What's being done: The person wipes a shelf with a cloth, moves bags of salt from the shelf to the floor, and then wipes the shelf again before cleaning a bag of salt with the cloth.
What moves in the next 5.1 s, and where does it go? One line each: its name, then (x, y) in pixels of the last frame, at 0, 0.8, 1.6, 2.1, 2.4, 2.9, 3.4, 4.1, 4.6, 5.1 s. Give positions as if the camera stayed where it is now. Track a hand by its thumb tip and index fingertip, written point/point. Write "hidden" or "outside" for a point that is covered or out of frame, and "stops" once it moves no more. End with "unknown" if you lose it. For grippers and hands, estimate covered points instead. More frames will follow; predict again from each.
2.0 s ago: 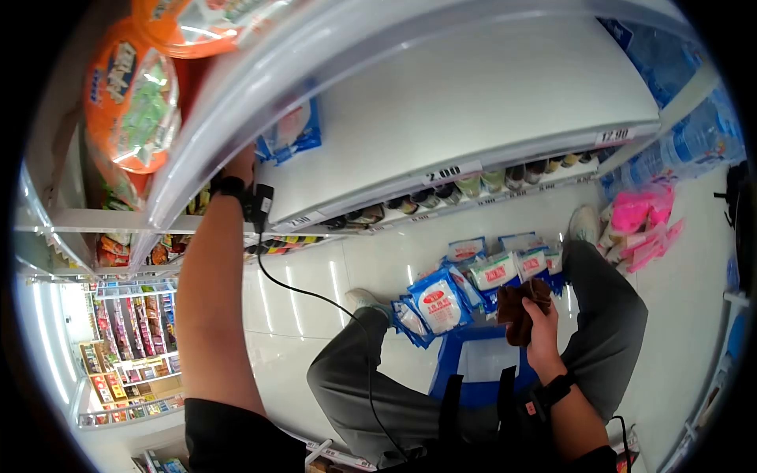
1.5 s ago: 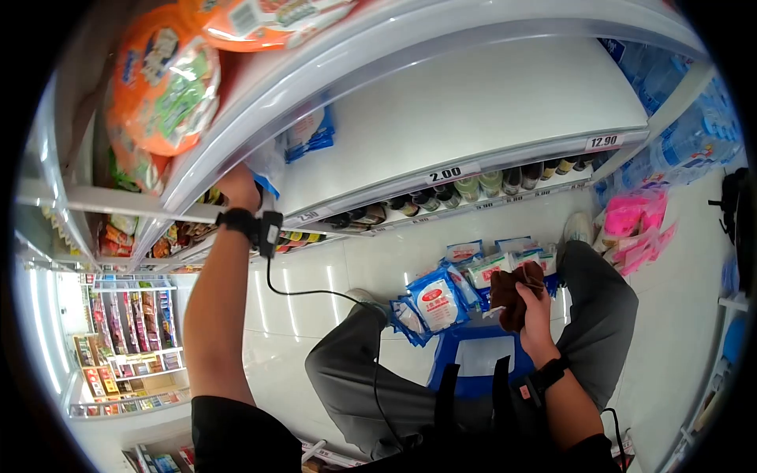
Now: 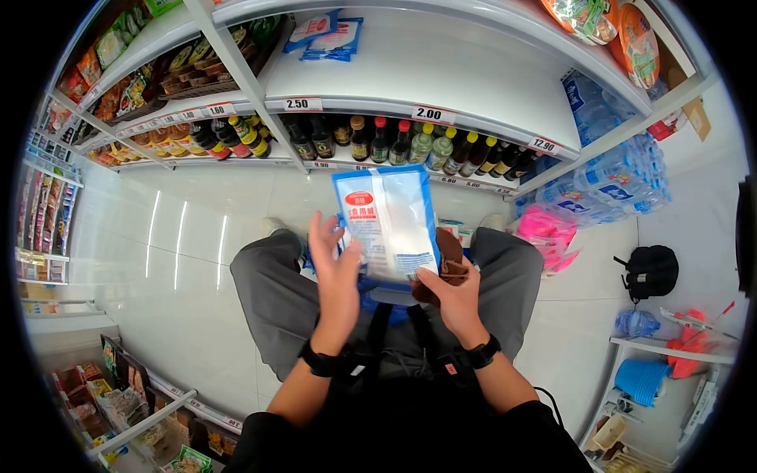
brown cloth: (445, 263) (379, 220) (377, 208) (392, 236) (418, 298) (444, 272) (395, 238) (411, 216) (367, 246) (390, 228)
blue and white salt bag: (388, 227) (375, 239) (372, 251) (374, 241) (423, 236) (390, 249) (372, 243) (392, 252) (368, 235) (389, 265)
left hand: (359, 239)/(334, 212) (360, 247)/(392, 230) (357, 241)/(382, 222) (347, 232)/(383, 217) (355, 226)/(386, 210) (359, 244)/(398, 237) (352, 238)/(393, 225) (372, 237)/(401, 224) (409, 267)/(402, 235) (374, 242)/(402, 233)
right hand: (419, 272)/(423, 252) (370, 256)/(377, 206) (379, 248)/(379, 215) (366, 302)/(386, 249) (412, 275)/(417, 257) (418, 275)/(421, 256) (381, 305)/(391, 284) (402, 225)/(411, 197) (360, 300)/(353, 264) (387, 240)/(392, 204)

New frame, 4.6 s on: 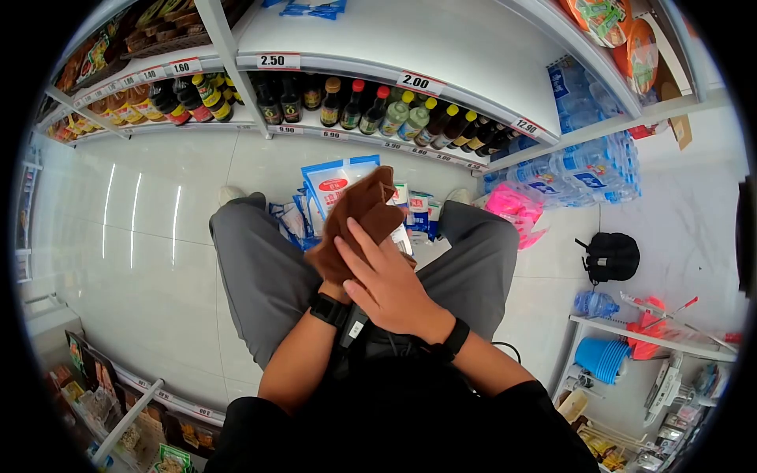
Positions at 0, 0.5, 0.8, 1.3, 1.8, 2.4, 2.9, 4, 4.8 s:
brown cloth: (358, 221) (380, 201) (375, 219) (372, 241) (368, 239) (377, 264) (430, 221) (455, 185) (434, 173)
blue and white salt bag: (345, 207) (373, 240) (348, 222) (328, 211) (327, 218) (308, 260) (321, 223) (305, 150) (319, 174)
left hand: (389, 242)/(382, 208) (359, 215)/(387, 206) (328, 204)/(364, 189) (324, 227)/(368, 211) (327, 227)/(354, 215) (295, 203)/(327, 217) (290, 217)/(309, 228) (305, 144)/(303, 149) (319, 178)/(316, 181)
right hand: (350, 283)/(343, 241) (377, 214)/(384, 175) (369, 239)/(367, 209) (353, 293)/(361, 229) (378, 279)/(368, 254) (391, 293)/(379, 274) (420, 227)/(426, 218) (467, 174)/(459, 169) (442, 164)/(438, 166)

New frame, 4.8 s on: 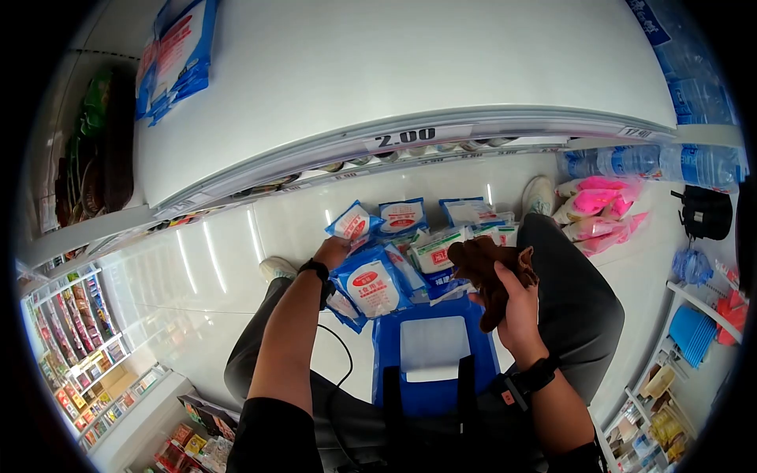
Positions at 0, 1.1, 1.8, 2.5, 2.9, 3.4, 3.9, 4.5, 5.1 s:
brown cloth: (490, 274) (481, 277) (479, 295) outside outside (443, 471) outside (387, 453) (354, 463)
blue and white salt bag: (151, 69) (180, 77) (124, 167) (231, 352) (381, 461) (362, 436) (392, 427) (361, 397) (328, 357)
left hand: (352, 241)/(351, 242) (154, 75)/(131, 59) (66, 187)/(76, 182) outside outside outside outside (333, 448)/(358, 419) (317, 408)/(346, 384)
right hand: (500, 261)/(496, 247) (493, 264)/(486, 243) (486, 284)/(480, 261) outside outside/(398, 471) outside/(402, 457) outside (361, 462)/(364, 440) outside/(349, 460)

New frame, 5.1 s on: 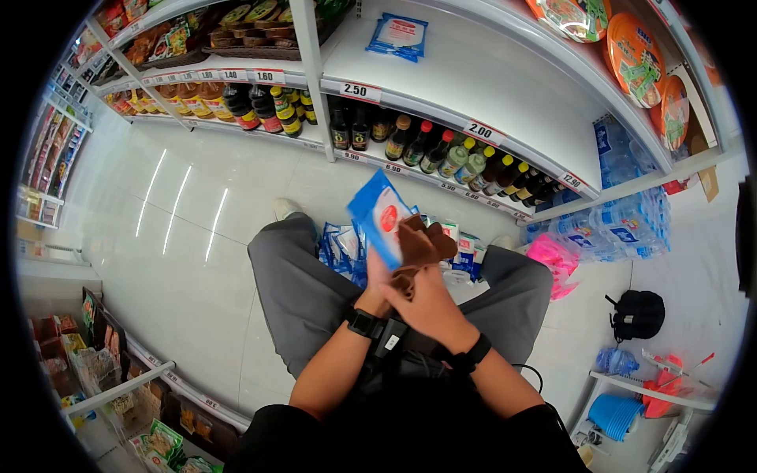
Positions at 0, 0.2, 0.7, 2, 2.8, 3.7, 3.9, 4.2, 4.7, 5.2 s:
brown cloth: (420, 248) (455, 259) (477, 265) (430, 243) (419, 259) (468, 296) (467, 296) (478, 266) (502, 247) (497, 241)
blue and white salt bag: (383, 219) (426, 220) (410, 242) (406, 251) (383, 251) (443, 249) (436, 266) (444, 253) (382, 205) (389, 175)
left hand: (382, 226)/(410, 219) (394, 222)/(412, 207) (385, 235)/(423, 230) (390, 240)/(414, 229) (377, 240)/(410, 233) (405, 231)/(406, 235) (413, 241)/(403, 255) (418, 226)/(413, 241) (369, 188)/(379, 206) (376, 173)/(381, 185)
right hand: (385, 288)/(397, 269) (425, 264)/(432, 255) (468, 248)/(467, 253) (419, 244)/(414, 237) (395, 302)/(407, 252) (478, 262)/(472, 244) (473, 260)/(461, 253) (491, 247)/(486, 244) (521, 236)/(515, 232) (513, 231)/(509, 230)

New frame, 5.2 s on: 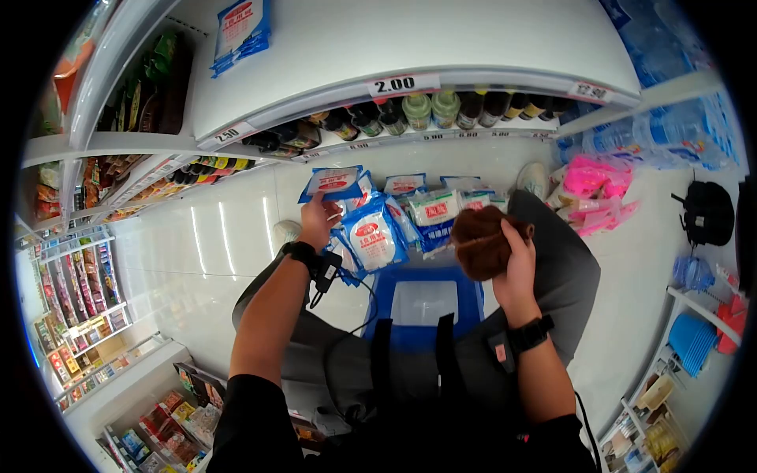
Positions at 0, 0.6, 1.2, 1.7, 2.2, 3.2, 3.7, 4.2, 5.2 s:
brown cloth: (485, 241) (452, 224) (447, 226) (443, 228) (445, 227) (387, 317) (470, 420) (401, 410) (374, 328)
blue and white salt bag: (332, 184) (324, 208) (335, 225) (324, 213) (324, 213) hidden hidden hidden hidden
blue and white salt bag: (240, 28) (240, 28) (240, 28) (240, 28) (250, 44) (311, 306) (389, 342) (358, 315) (355, 307)
left hand: (320, 189)/(332, 197) (318, 214)/(323, 212) (335, 235)/(338, 234) (324, 216)/(324, 219) (233, 45)/(232, 40) (227, 369)/(218, 367) (286, 355)/(326, 336) (315, 326)/(354, 305) (308, 329)/(338, 288)
right hand: (507, 221)/(504, 212) (465, 203)/(464, 200) unknown

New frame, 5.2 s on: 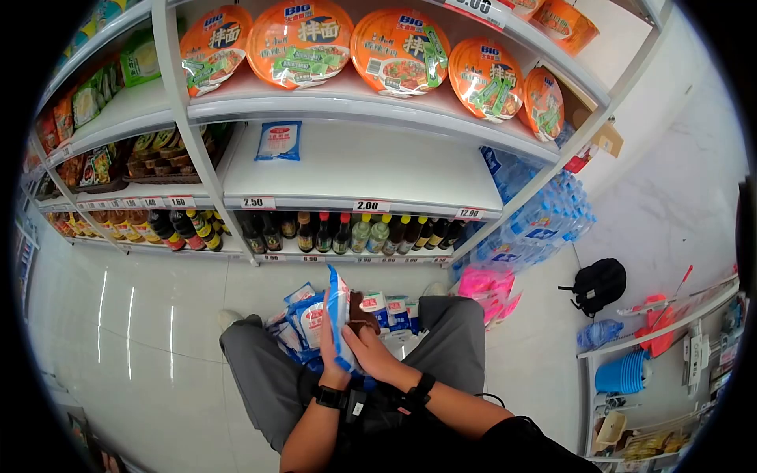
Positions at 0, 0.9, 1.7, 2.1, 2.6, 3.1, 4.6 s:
brown cloth: (361, 319) (396, 321) (335, 285) (335, 316) (364, 293) (408, 320) (387, 347)
blue and white salt bag: (339, 319) (338, 325) (355, 345) (346, 349) (364, 338) (372, 330) (341, 322)
left hand: (322, 310)/(342, 289) (309, 303)/(348, 280) (314, 314)/(334, 293) (309, 320)/(346, 310) (348, 322)/(358, 310) (349, 311)/(363, 307) (332, 308)/(329, 305)
right hand: (343, 329)/(349, 327) (377, 334)/(376, 318) (321, 325)/(331, 313) (324, 365)/(335, 349) (355, 306)/(360, 293) (401, 298)/(384, 302) (375, 347)/(384, 345)

